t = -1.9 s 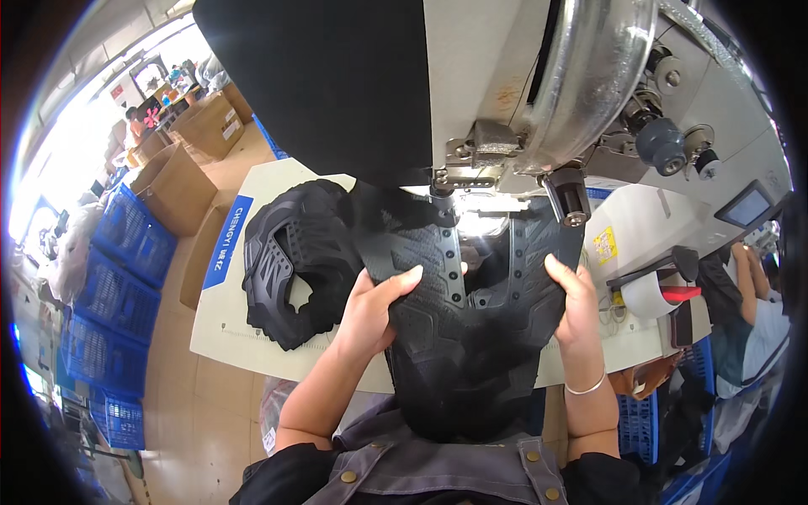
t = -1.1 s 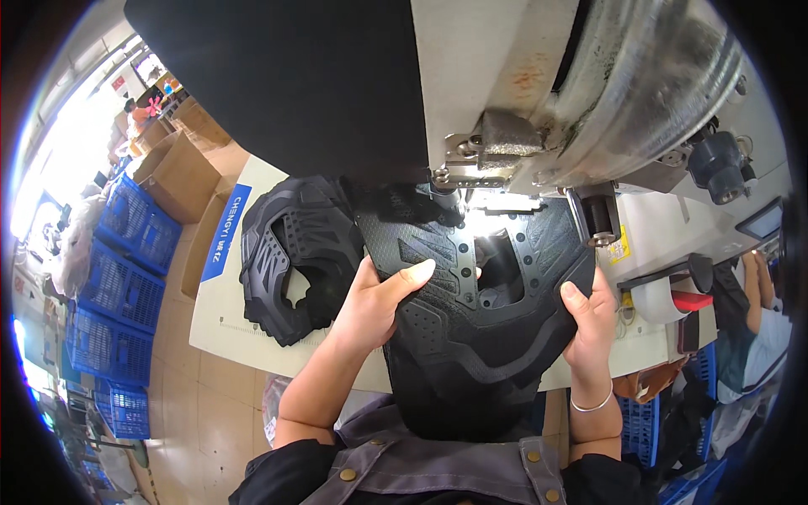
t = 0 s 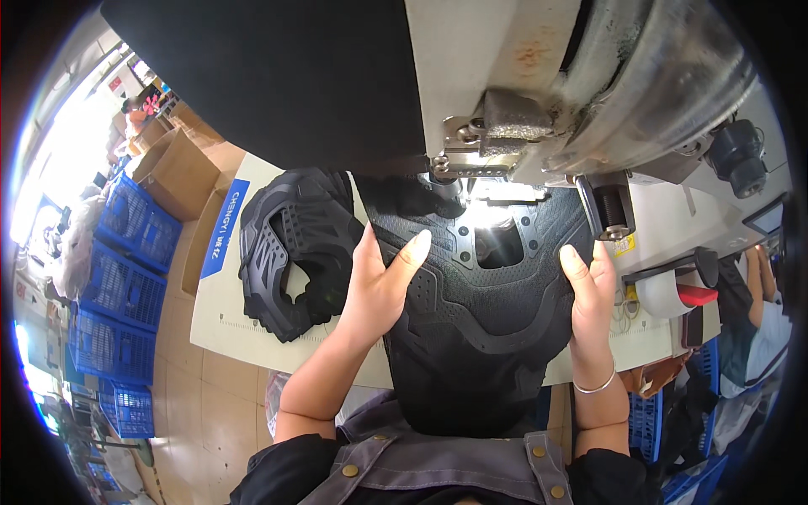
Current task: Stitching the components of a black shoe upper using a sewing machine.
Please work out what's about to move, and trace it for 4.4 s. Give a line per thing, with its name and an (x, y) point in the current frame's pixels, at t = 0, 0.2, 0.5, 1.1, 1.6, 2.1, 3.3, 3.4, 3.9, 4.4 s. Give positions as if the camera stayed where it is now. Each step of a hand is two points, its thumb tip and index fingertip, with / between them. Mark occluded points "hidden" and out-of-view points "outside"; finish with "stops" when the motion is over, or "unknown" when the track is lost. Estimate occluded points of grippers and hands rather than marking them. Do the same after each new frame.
black shoe upper: (480, 280) (482, 270) (484, 252) (487, 244) (471, 256) (474, 256) (479, 250) (479, 250) (478, 257) (473, 264)
left hand: (424, 238)/(425, 210) (424, 224)/(427, 202) (424, 199)/(425, 172) (408, 209)/(422, 190) (452, 301)/(467, 315) (459, 264)/(475, 277) (440, 236)/(446, 215) (440, 228)/(445, 206) (440, 237)/(456, 246) (449, 291)/(465, 293)
right hand: (570, 249)/(562, 227) (569, 238)/(561, 216) (565, 212)/(557, 194) (555, 254)/(556, 228) (529, 295)/(519, 283) (561, 239)/(562, 211) (568, 232)/(563, 213) (568, 233)/(562, 215) (560, 262)/(559, 242) (576, 238)/(597, 206)

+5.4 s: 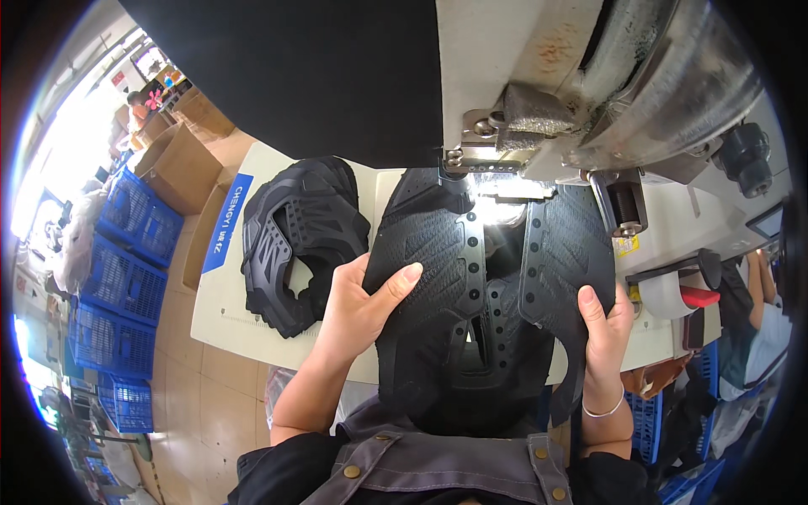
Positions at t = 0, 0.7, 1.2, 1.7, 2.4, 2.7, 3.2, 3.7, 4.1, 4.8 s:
black shoe upper: (480, 259) (467, 227) (448, 198) (368, 179) (245, 201) (296, 237) (303, 234) stops
black shoe upper: (477, 353) (477, 353) (477, 353) (477, 353) (477, 353) (477, 353) (477, 353) (477, 353) (471, 324) (474, 317)
left hand: (417, 267)/(420, 264) (416, 204)/(417, 211) (415, 176)/(416, 179) (334, 142)/(335, 128) (222, 234)/(223, 215) (249, 258)/(238, 250) (420, 310)/(390, 259) (401, 275)/(395, 256) (393, 263)/(393, 258) (428, 278)/(456, 261)
right hand: (586, 287)/(581, 266) (581, 233)/(573, 223) (573, 206)/(565, 198) (548, 185)/(539, 152) (581, 302)/(573, 292) (540, 318)/(562, 281) (535, 291)/(553, 255) (550, 263)/(553, 250) (575, 252)/(574, 244) (570, 253)/(558, 232)

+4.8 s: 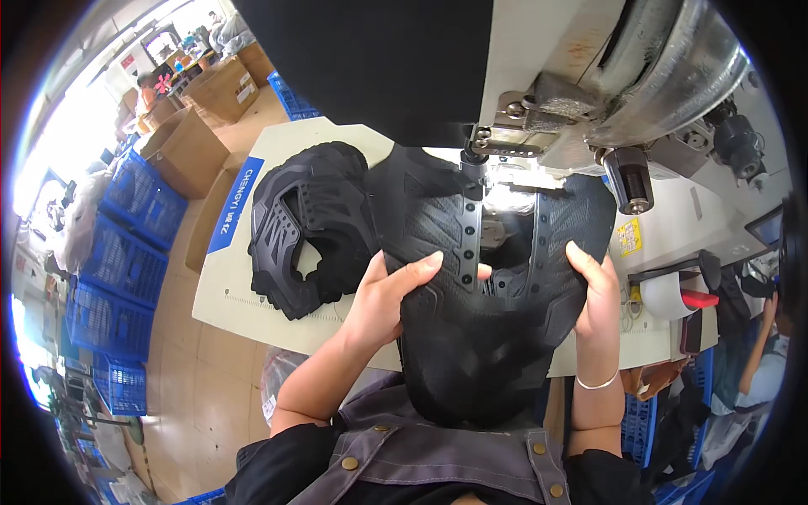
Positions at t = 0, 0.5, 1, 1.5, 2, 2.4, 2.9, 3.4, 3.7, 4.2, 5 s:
black shoe upper: (486, 297) (493, 290) (494, 286) (495, 278) (499, 259) (501, 236) (505, 234) (495, 237) (483, 237) (490, 241) (497, 229)
left hand: (441, 259)/(468, 246) (455, 252)/(484, 246) (457, 257)/(475, 249) (447, 243)/(448, 221) (452, 217)/(451, 193) (451, 182)/(452, 163) (432, 184)/(448, 172) (467, 285)/(483, 287) (476, 235)/(486, 244) (465, 225)/(470, 219) (463, 209)/(458, 185)
right hand: (576, 245)/(564, 225) (584, 246)/(571, 226) (576, 279)/(577, 240) (575, 270)/(584, 233) (581, 245)/(580, 213) (576, 213)/(572, 186) (565, 236)/(565, 210) (547, 274)/(540, 264) (549, 331)/(534, 333) (581, 222)/(575, 207) (582, 206)/(577, 193)

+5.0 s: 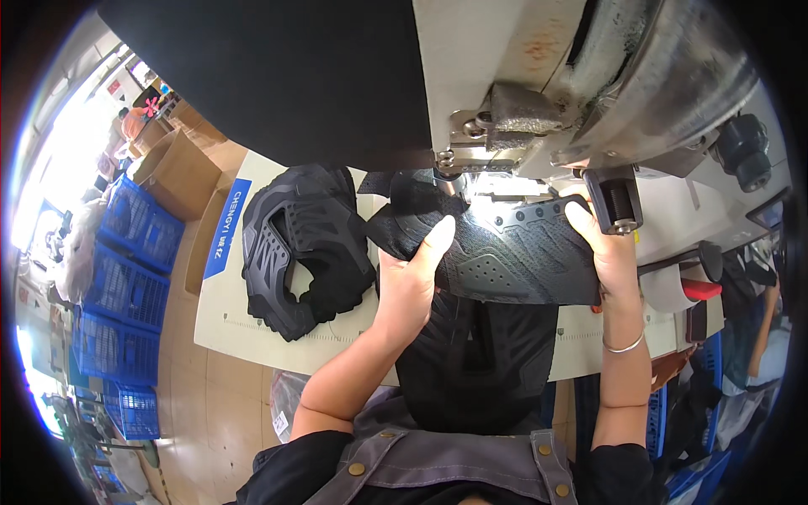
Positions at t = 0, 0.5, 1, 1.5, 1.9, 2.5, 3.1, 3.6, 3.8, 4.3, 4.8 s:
black shoe upper: (482, 244) (479, 247) (475, 263) (469, 260) (476, 258) (462, 227) (426, 200) (300, 231) (301, 240) (304, 228) (301, 231)
black shoe upper: (476, 350) (476, 350) (476, 350) (476, 350) (476, 350) (476, 350) (476, 350) (476, 350) (476, 350) (476, 350) (485, 324)
left hand: (446, 224)/(440, 200) (435, 208)/(441, 194) (482, 296)/(492, 298) (428, 279)/(441, 275) (415, 272)/(415, 263) (411, 203)/(409, 199) (393, 172)/(394, 164) (257, 245)/(256, 238) (270, 262)/(240, 255) (287, 257)/(242, 210) (413, 369)/(407, 386)
right hand: (573, 208)/(566, 195) (570, 228)/(567, 207) (544, 286)/(548, 258) (597, 246)/(587, 224) (593, 277)/(584, 256) (584, 217)/(572, 207) (564, 178)/(557, 175) (545, 191)/(531, 181) (560, 257)/(556, 240) (535, 310)/(562, 268) (580, 229)/(577, 218)

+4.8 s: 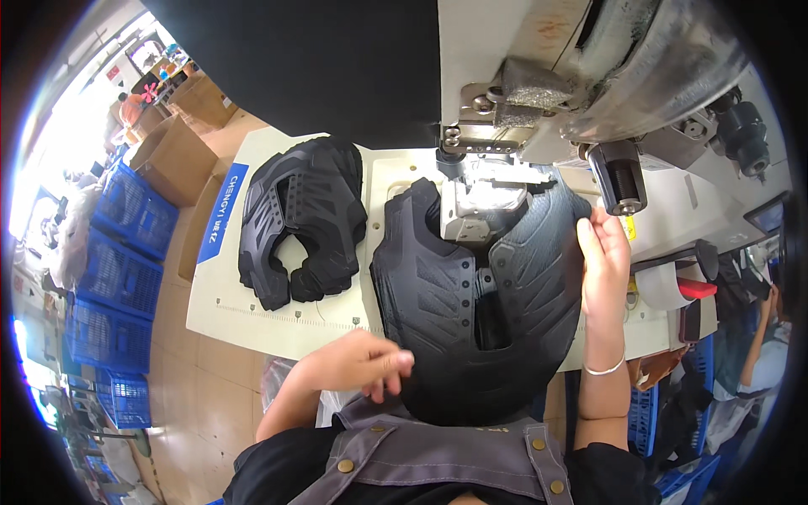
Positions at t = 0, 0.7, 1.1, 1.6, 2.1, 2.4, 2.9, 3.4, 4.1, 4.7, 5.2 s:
black shoe upper: (486, 306) (473, 300) (471, 306) (476, 293) (476, 288) (479, 287) (482, 283) (485, 263) (488, 234) (492, 227) (479, 236)
left hand: (408, 355)/(401, 374) (403, 267)/(384, 238) (418, 262)/(427, 241) (416, 212)/(425, 197) (415, 201)/(421, 188) (418, 202)/(426, 191) (442, 259)/(437, 231) (436, 236)/(435, 206) (436, 176)/(437, 157) (419, 245)/(439, 240) (480, 277)/(498, 273)
right hand: (579, 221)/(576, 211) (574, 225)/(572, 223) (593, 201)/(579, 193) (590, 207)/(571, 193) (560, 250)/(563, 214) (563, 248)/(567, 213) (572, 263)/(585, 228) (573, 241)/(580, 210) (567, 196)/(566, 172) (556, 234)/(558, 215) (533, 284)/(523, 284)

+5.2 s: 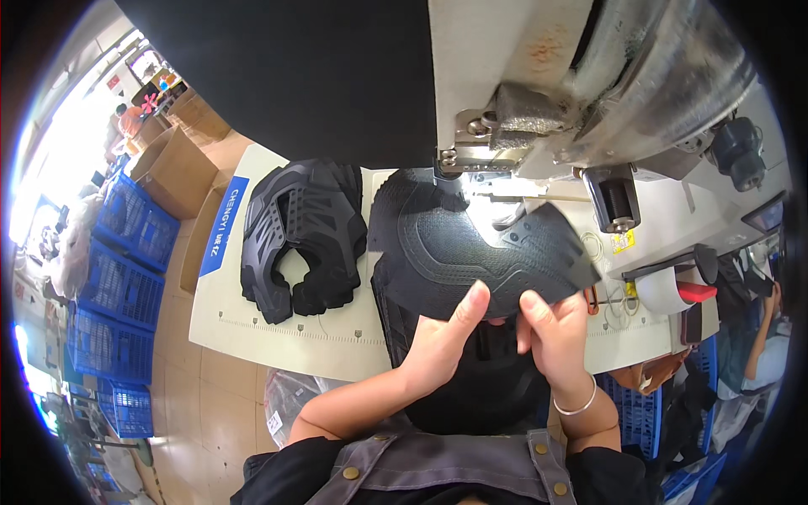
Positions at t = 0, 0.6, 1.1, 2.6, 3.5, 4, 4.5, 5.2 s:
black shoe upper: (477, 250) (481, 252) (482, 246) (471, 257) (473, 248) (448, 212) (412, 178) (307, 224)
left hand: (479, 290)/(497, 285) (462, 256)/(471, 247) (455, 248)/(463, 232) (448, 278)/(458, 275) (421, 236)/(419, 227) (417, 180)/(411, 187) (390, 142)/(391, 142) (257, 238)/(246, 240)
right hand: (532, 295)/(522, 295) (574, 224)/(571, 202) (576, 211)/(572, 187) (582, 225)/(586, 207) (579, 250)/(572, 236) (571, 201)/(562, 193) (547, 181)/(550, 172) (537, 282)/(550, 245)

